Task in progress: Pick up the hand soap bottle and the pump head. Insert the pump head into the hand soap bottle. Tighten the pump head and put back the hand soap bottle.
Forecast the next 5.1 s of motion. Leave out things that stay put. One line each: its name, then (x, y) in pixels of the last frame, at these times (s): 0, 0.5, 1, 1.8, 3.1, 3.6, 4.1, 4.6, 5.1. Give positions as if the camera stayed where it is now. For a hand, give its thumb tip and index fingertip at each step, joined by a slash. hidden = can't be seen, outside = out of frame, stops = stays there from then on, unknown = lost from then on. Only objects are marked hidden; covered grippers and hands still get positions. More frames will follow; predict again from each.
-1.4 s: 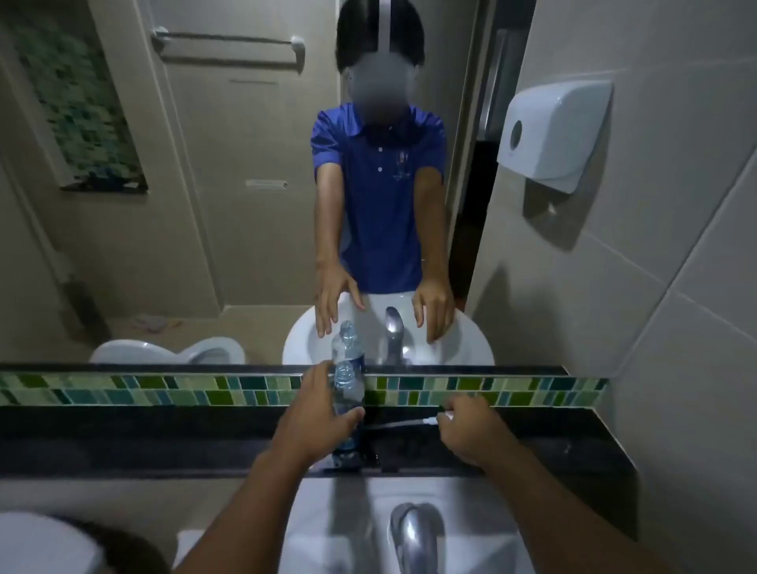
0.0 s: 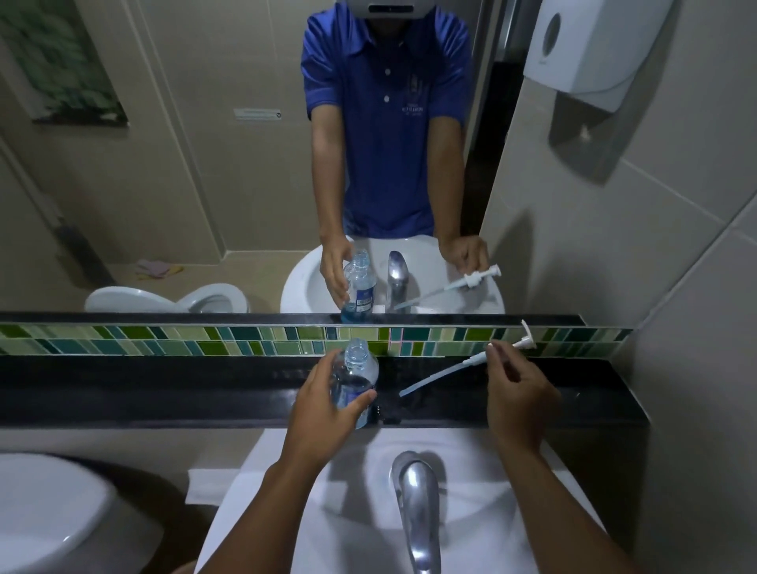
clear hand soap bottle: (355, 385) (368, 415) (407, 464) outside outside outside outside outside outside
white pump head with tube: (487, 355) (545, 343) (527, 410) (482, 522) (500, 528) (509, 545) (498, 536) (486, 545) (474, 519)
left hand: (375, 394)/(345, 348) (387, 438)/(355, 372) (432, 497)/(396, 410) outside/(415, 501) outside/(446, 523) outside/(459, 555) outside/(460, 550) outside/(447, 533) outside/(442, 545)
right hand: (491, 353)/(501, 342) (566, 345)/(596, 326) (511, 425)/(576, 378) (464, 539)/(479, 495) (480, 553)/(477, 488) (472, 562)/(473, 509) (477, 559)/(452, 499) (488, 566)/(465, 514) (459, 533)/(452, 523)

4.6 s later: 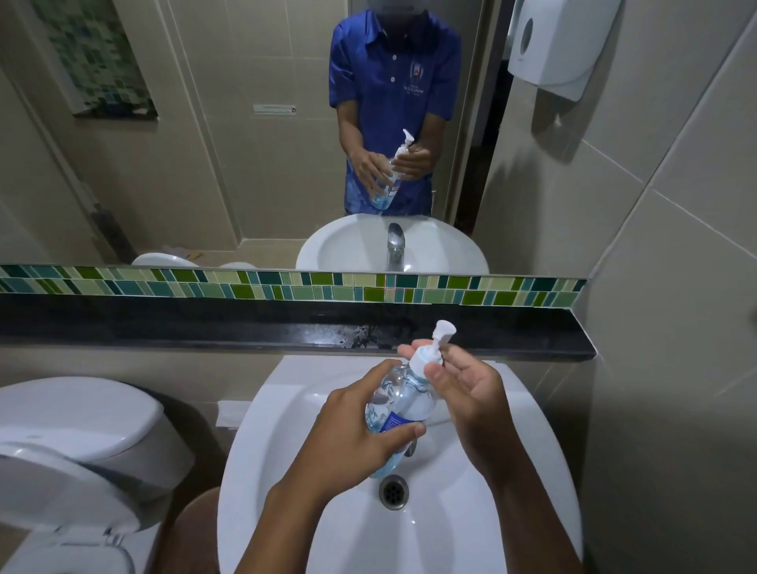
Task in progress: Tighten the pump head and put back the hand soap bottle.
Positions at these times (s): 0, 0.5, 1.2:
clear hand soap bottle: (396, 412) (397, 408) (388, 299)
white pump head with tube: (429, 354) (423, 340) (396, 251)
left hand: (428, 429)/(409, 359) (423, 411)/(404, 361) (402, 303)/(390, 269)
right hand: (429, 362)/(419, 340) (415, 352)/(409, 338) (385, 259)/(391, 254)

